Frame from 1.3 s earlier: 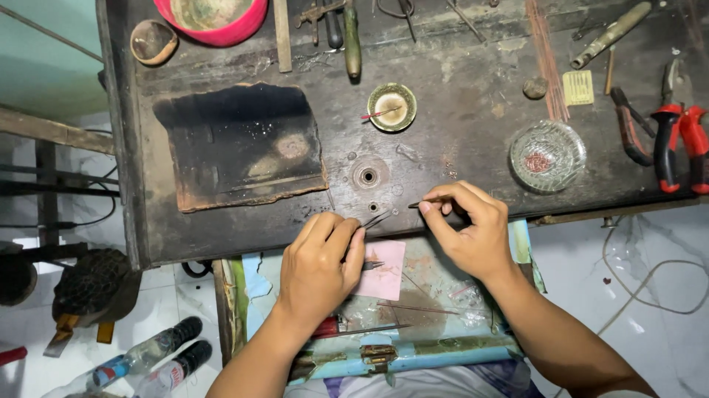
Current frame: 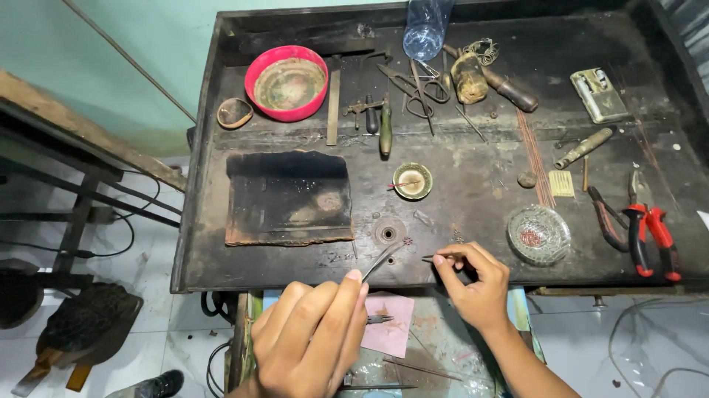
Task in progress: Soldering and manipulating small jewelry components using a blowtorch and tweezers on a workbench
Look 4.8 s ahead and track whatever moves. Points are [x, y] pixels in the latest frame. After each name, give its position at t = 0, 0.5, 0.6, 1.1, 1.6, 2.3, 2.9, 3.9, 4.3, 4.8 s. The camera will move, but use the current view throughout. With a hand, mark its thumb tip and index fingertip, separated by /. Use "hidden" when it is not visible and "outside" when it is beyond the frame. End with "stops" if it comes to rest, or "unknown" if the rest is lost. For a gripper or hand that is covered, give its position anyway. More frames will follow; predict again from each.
metal tweezers: [378, 263] [385, 259] [387, 259] [426, 232] [426, 221] [379, 253] [403, 270] [386, 264] [388, 266] [394, 275]
thin brown metal rod: [445, 259] [446, 259] [447, 259] [514, 245] [510, 240] [495, 259] [490, 260] stops
tiny copper jewelry piece: [407, 241] [416, 238] [418, 236] [442, 225] hidden hidden hidden hidden hidden hidden
left hand: [364, 287]/[353, 275] [373, 287]/[361, 275] [376, 286]/[364, 273] [417, 236]/[414, 234] [418, 228]/[415, 226] [367, 260]/[371, 254] [394, 273]/[397, 269] [374, 271]/[375, 264] [377, 272]/[379, 266] [385, 280]/[387, 275]
right hand: [440, 257]/[441, 258] [441, 254]/[441, 259] [442, 255]/[442, 260] [508, 240]/[506, 237] [507, 238]/[504, 236] [490, 267]/[492, 258] [485, 268]/[491, 259] [436, 282]/[440, 269] [424, 284]/[427, 263] [421, 285]/[425, 264]

